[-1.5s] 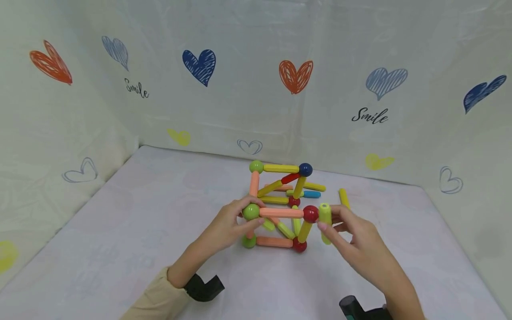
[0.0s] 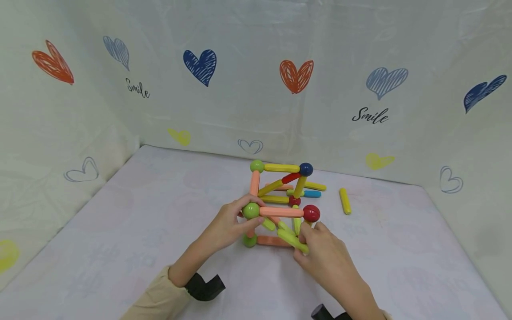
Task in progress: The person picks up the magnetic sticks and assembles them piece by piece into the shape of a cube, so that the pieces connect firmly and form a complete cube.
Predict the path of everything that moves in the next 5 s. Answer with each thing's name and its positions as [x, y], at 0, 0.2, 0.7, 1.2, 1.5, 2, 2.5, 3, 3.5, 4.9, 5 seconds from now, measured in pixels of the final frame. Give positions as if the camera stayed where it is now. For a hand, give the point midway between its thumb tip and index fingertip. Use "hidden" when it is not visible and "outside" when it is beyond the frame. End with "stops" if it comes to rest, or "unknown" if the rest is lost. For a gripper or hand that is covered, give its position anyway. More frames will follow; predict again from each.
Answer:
magnetic stick-and-ball cube frame: [280, 207] [280, 207] [280, 207] [280, 207] [280, 207] [280, 207] [280, 207] [280, 207] [277, 208] [268, 208] [268, 208]
long lime green magnetic stick: [293, 240] [291, 238] [286, 238] [283, 234] [284, 233] [286, 234] [285, 234] [283, 235] [275, 238] hidden hidden
short lime green magnetic stick: [268, 223] [268, 223] [268, 223] [268, 223] [268, 223] [268, 223] [267, 222] [266, 221] [257, 221] [239, 208] [240, 208]
left hand: [262, 215] [261, 215] [262, 215] [262, 216] [262, 217] [262, 217] [261, 216] [260, 215] [250, 211] [272, 235] [274, 238]
right hand: [295, 253] [296, 252] [287, 248] [279, 239] [280, 238] [301, 240] [290, 240] [290, 244] [275, 235] [300, 215] [299, 215]

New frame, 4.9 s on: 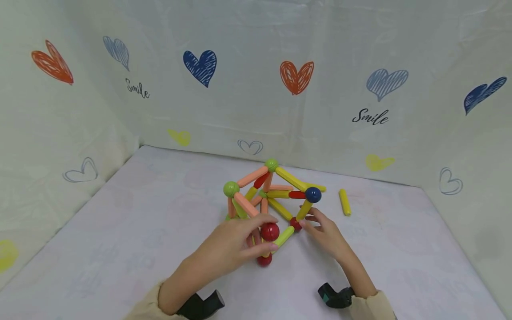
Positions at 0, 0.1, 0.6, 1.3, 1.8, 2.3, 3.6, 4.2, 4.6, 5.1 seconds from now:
long lime green magnetic stick: hidden hidden [255, 240] [256, 236] [282, 229] hidden [255, 242] [260, 226] stops
short lime green magnetic stick: [239, 209] [240, 209] [245, 220] [242, 213] [268, 221] [273, 230] [266, 239] [289, 229] [285, 237] [275, 231]
left hand: [272, 236] [274, 239] [252, 205] [234, 200] [258, 215] [264, 218] [255, 215] stops
right hand: [300, 216] [299, 217] [300, 221] [263, 271] [271, 229] [270, 242] [264, 254] [277, 236] [281, 252] [277, 240]

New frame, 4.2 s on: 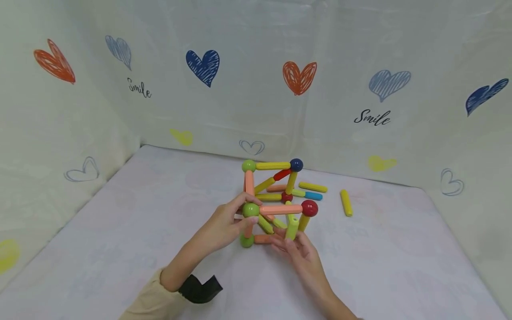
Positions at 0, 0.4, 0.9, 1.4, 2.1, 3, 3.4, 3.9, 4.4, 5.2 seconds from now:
short lime green magnetic stick: [292, 229] [287, 237] [277, 231] [274, 231] [289, 226] [294, 219] [293, 223] stops
right hand: [280, 236] [284, 252] [279, 241] [276, 236] [284, 232] [286, 219] [259, 238] [260, 229] [258, 223] [266, 243]

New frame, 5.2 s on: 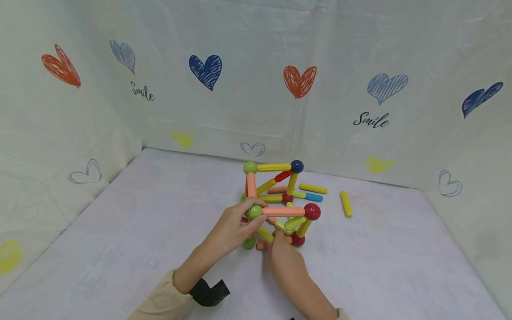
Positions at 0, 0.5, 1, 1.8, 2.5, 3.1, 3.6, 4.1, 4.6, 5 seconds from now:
short lime green magnetic stick: [295, 222] [295, 222] [295, 222] [295, 222] [295, 222] [295, 224] [295, 225] [294, 241] [302, 232] [297, 227]
right hand: [268, 244] [271, 240] [269, 232] [268, 244] [266, 242] [284, 229] [293, 222] [290, 231] [295, 233] [292, 230]

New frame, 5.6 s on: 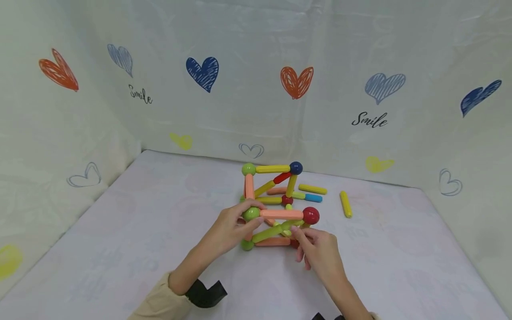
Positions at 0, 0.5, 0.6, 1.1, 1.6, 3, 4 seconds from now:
magnetic stick-and-ball cube frame: [276, 207] [266, 207] [264, 207] [261, 198] [262, 197] [265, 196] [267, 197]
long lime green magnetic stick: [267, 234] [252, 230] [246, 228] hidden hidden hidden hidden
short lime green magnetic stick: [292, 224] [274, 231] [262, 232] hidden hidden hidden hidden
long salmon pink magnetic stick: [278, 190] [278, 190] [278, 190] hidden hidden hidden [255, 203]
short lime green magnetic stick: [298, 196] [298, 196] [298, 196] hidden hidden hidden [336, 236]
left hand: [263, 217] [241, 205] [235, 199] [224, 182] [245, 216] [235, 206] [239, 206]
right hand: [292, 239] [279, 240] [268, 246] [242, 234] [303, 217] unknown

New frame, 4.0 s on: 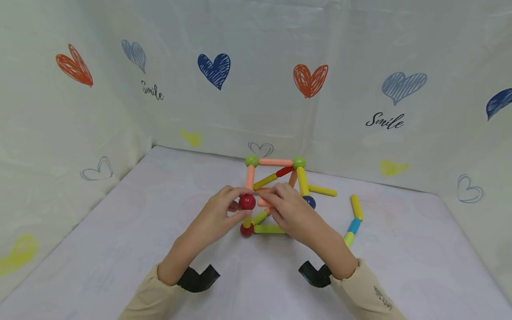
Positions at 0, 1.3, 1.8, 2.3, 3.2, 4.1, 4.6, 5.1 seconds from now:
long salmon pink magnetic stick: [264, 203] [277, 203] stops
long yellow magnetic stick: [357, 207] hidden [267, 224] stops
short blue magnetic stick: [354, 227] [354, 227] [354, 227] [354, 225] [315, 211] [292, 221] [289, 215] [289, 213]

